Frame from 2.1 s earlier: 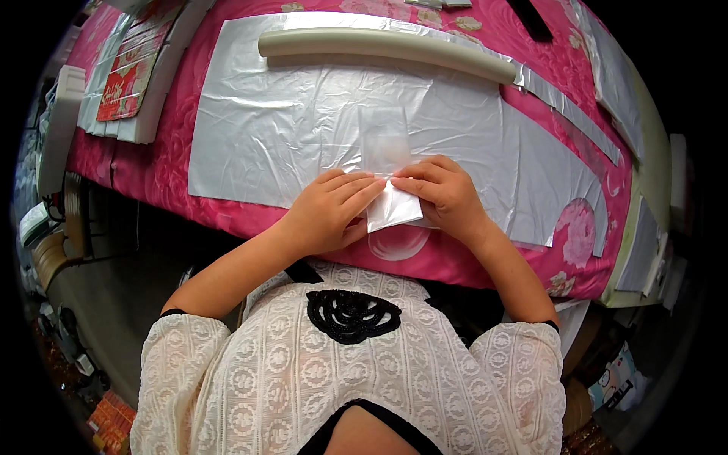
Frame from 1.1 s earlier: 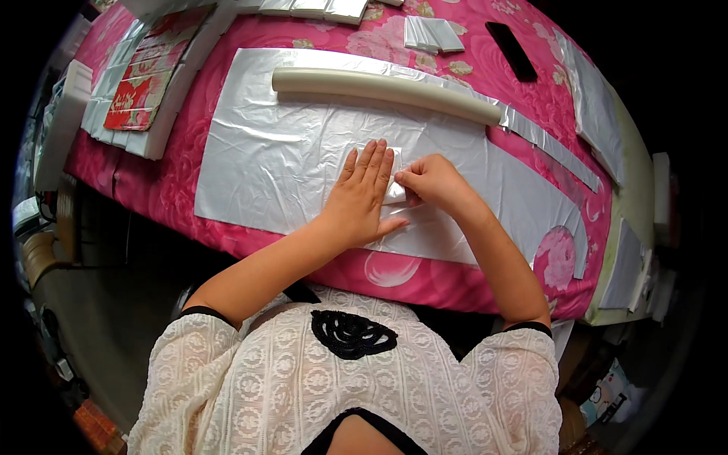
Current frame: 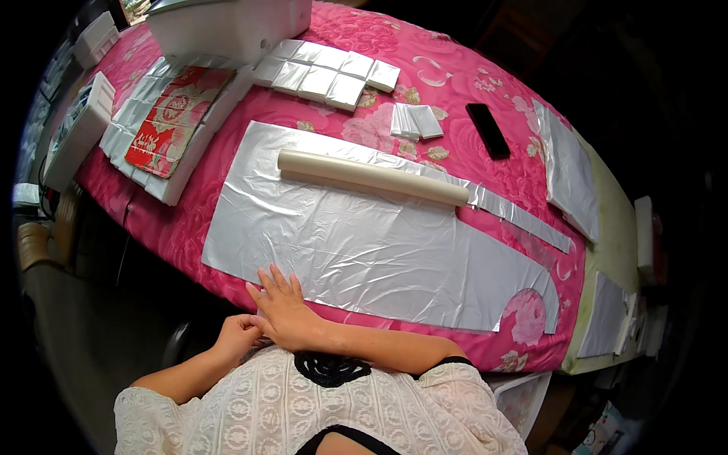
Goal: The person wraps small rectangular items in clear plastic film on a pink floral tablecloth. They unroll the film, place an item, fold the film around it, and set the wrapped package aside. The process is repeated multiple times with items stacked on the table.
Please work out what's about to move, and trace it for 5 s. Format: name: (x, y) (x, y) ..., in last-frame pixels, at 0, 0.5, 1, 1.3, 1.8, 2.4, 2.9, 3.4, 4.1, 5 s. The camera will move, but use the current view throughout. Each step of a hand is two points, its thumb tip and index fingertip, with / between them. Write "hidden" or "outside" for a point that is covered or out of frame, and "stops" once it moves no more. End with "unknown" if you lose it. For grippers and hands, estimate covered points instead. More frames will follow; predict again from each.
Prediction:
small folded plastic bag: (400, 175) (426, 128) (415, 125) hidden hidden hidden hidden hidden hidden hidden
small stack of folded plastic bags: (415, 122) (415, 122) (411, 127) (438, 129) (399, 246) (388, 108) (378, 105) stops
cream rolling tube: (374, 176) (374, 176) (374, 176) (374, 176) (374, 176) (374, 176) (374, 176) (374, 176) (372, 193) (427, 273)
left hand: (266, 326)/(270, 326) (362, 154)/(359, 141) (413, 117)/(405, 122) (418, 138)/(418, 133) (390, 261)/(391, 215) (346, 245)/(341, 204) (343, 248)/(339, 207) (342, 248)/(341, 209) (341, 245)/(344, 211) (421, 305)/(434, 254)
right hand: (253, 321)/(250, 286) (429, 131)/(431, 127) (415, 129)/(426, 127) (426, 146)/(439, 126) (392, 261)/(412, 226) (388, 120)/(388, 122) (376, 129)/(406, 103) (369, 121)/(413, 93) (400, 190)/(412, 166) (543, 295)/(550, 285)

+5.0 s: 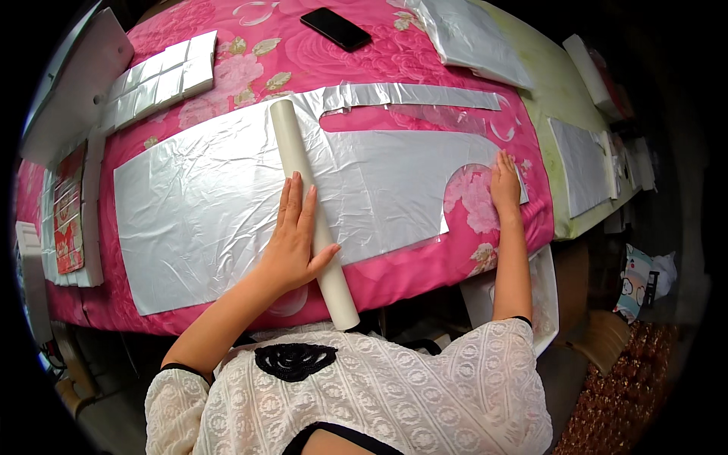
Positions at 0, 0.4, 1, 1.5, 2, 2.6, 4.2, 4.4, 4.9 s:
translucent plastic bag with handles: (299, 193) (304, 194) (280, 223) (273, 228) (293, 204) (263, 199) (273, 193) stops
left hand: (334, 245)/(313, 185) (339, 242)/(327, 186) (244, 247)/(248, 242) (282, 258)/(274, 256) (251, 250)/(253, 250) (168, 238)/(173, 243) (312, 226)/(302, 181) stops
right hand: (492, 165)/(496, 150) (495, 165)/(500, 163) (315, 309)/(304, 281) (279, 273)/(278, 254) (510, 167)/(508, 164) (336, 308)/(358, 295) (330, 96)/(322, 98) (412, 75)/(403, 71) (507, 49)/(498, 35)

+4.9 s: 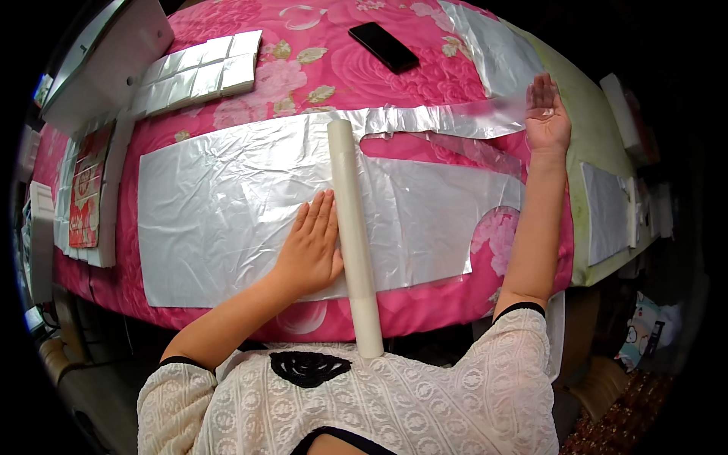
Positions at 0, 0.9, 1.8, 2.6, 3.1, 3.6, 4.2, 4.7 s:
cream rolling tube: (354, 235) (354, 235) (354, 235) (354, 235) (347, 242) (205, 258) (158, 260) (173, 243)
translucent plastic bag with handles: (307, 209) (241, 220) (237, 214) (292, 202) (255, 218) (191, 240) (155, 235) (173, 223)
left hand: (336, 249)/(333, 201) (236, 255)/(232, 225) (207, 257)/(193, 229) (189, 250)/(180, 227) (191, 254)/(180, 229) (179, 292)/(165, 265) (196, 334)/(176, 316) (203, 338)/(201, 306)
right hand: (557, 94)/(549, 78) (239, 196)/(248, 174) (226, 203)/(267, 194) (566, 146)/(574, 147) (355, 284)/(342, 234) (223, 272)/(203, 244) (144, 254)/(132, 214) (147, 214)/(168, 186)

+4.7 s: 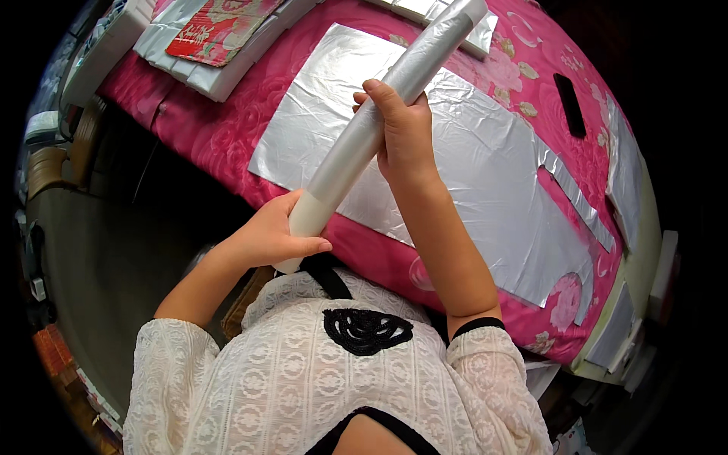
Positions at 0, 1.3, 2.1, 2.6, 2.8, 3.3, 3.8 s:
cream rolling tube: (370, 131) (382, 221) (347, 253) (425, 227) (452, 201) (437, 206) (497, 193)
translucent plastic bag with handles: (384, 113) (409, 200) (486, 189) (450, 186) (450, 182) (458, 179) (452, 186)
left hand: (324, 247)/(328, 209) (321, 276)/(329, 273) (288, 279)/(299, 278) (367, 232)/(388, 200) (400, 235)/(436, 215) (394, 292)/(422, 240) (397, 299)/(427, 246)
right hand: (373, 82)/(385, 74) (490, 140)/(480, 142) (549, 167)/(547, 169) (514, 143)/(511, 145) (503, 135)/(501, 140) (506, 143)/(507, 132) (501, 223)/(512, 197)

